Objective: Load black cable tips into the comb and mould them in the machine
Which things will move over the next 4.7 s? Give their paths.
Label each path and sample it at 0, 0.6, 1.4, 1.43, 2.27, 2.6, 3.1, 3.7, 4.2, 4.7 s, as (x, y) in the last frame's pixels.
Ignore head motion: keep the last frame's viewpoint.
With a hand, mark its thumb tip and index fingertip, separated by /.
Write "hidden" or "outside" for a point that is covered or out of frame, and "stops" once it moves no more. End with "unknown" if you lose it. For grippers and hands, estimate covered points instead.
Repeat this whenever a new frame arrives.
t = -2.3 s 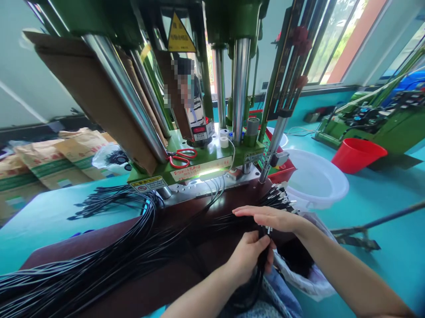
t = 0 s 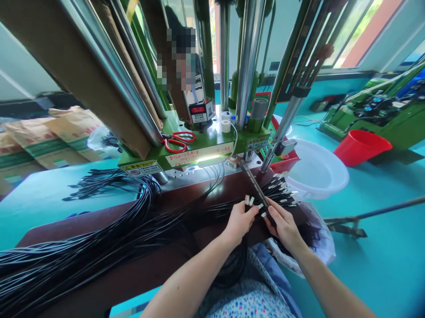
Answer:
slotted metal comb bar: (256, 187) (257, 187) (250, 194) (250, 194) (248, 194) (247, 197) (247, 198) (245, 199) (243, 204) (241, 207)
bunch of black cables with metal tips: (247, 228) (239, 228) (242, 230) (242, 230) (242, 231) (242, 232) (242, 232) (241, 233) (239, 234) (240, 237)
left hand: (262, 205)/(255, 211) (242, 194)/(239, 202) (241, 195)/(241, 202) (241, 195)/(240, 202) (244, 202)/(242, 206) (242, 200)/(240, 208) (237, 200)/(235, 206) (231, 197)/(232, 207) (228, 200)/(226, 217) (227, 203)/(223, 217)
right hand: (268, 206)/(263, 197) (269, 206)/(264, 194) (265, 211)/(258, 200) (265, 211)/(259, 200) (265, 211)/(258, 201) (263, 215)/(257, 203) (265, 213)/(258, 204) (264, 214)/(257, 204) (264, 217)/(254, 207) (264, 223)/(253, 209)

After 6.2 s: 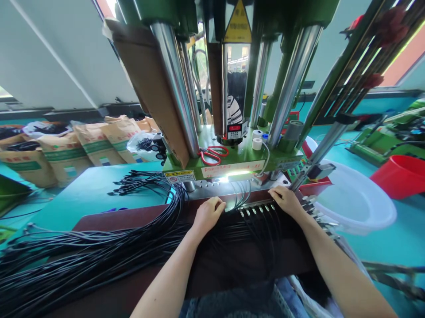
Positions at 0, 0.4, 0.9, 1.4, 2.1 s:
slotted metal comb bar: (250, 204) (252, 204) (251, 205) (267, 204) (267, 202)
left hand: (224, 203)/(222, 207) (224, 204)/(222, 209) (221, 202)/(220, 205) (260, 203)/(260, 205) (263, 204)/(262, 201)
right hand: (271, 191)/(269, 194) (271, 193)/(268, 194) (279, 196)/(278, 199) (275, 211)/(273, 214) (281, 205)/(280, 212)

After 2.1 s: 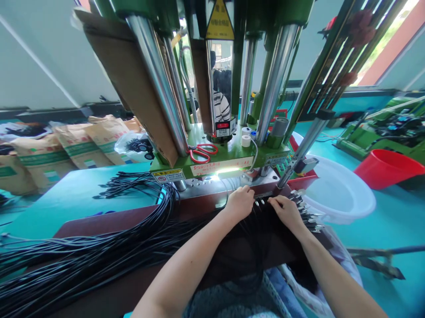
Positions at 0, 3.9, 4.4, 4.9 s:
slotted metal comb bar: (258, 197) (243, 200) stops
bunch of black cables with metal tips: (257, 228) (252, 216) stops
bunch of black cables with moulded ends: (231, 188) (221, 244) (91, 179) (138, 182)
left hand: (253, 199)/(253, 197) (229, 254)/(236, 266) (98, 169)/(100, 172) (147, 174)/(145, 187)

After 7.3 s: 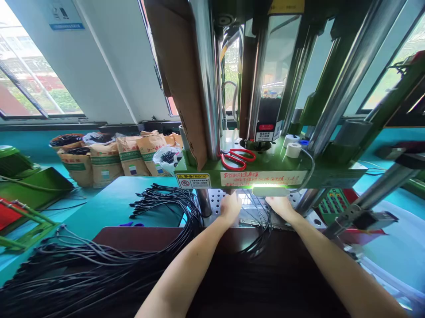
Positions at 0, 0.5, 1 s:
left hand: (237, 199)/(237, 194) (246, 194)/(242, 193) (243, 196)/(243, 193)
right hand: (269, 197)/(268, 199) (264, 194)/(263, 192) unknown

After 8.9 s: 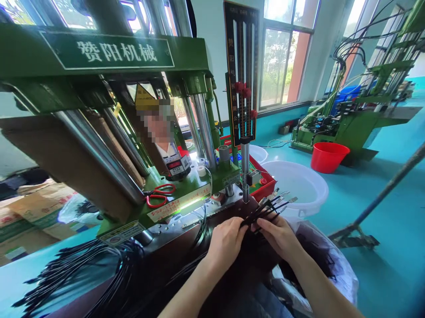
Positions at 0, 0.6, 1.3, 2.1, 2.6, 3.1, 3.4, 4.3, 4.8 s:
slotted metal comb bar: hidden hidden hidden hidden hidden hidden hidden (217, 211) (222, 224)
bunch of black cables with metal tips: (251, 221) (243, 212) (248, 211) (250, 278) (245, 280) (234, 272) (251, 279) (229, 279) (222, 282)
left hand: (244, 225)/(244, 224) (241, 215)/(240, 224) (244, 221)/(242, 230) (253, 266)/(263, 281) (249, 259)/(251, 267) (238, 249)/(241, 254) (248, 255)/(257, 255) (230, 249)/(235, 259) (222, 250)/(225, 259)
right hand: (258, 218)/(254, 215) (248, 204)/(243, 200) (262, 194)/(262, 194) (240, 228)/(228, 226) (240, 242)/(248, 248) (259, 266)/(268, 275) (245, 255)/(251, 258) (224, 217)/(218, 215) (238, 234)/(237, 234)

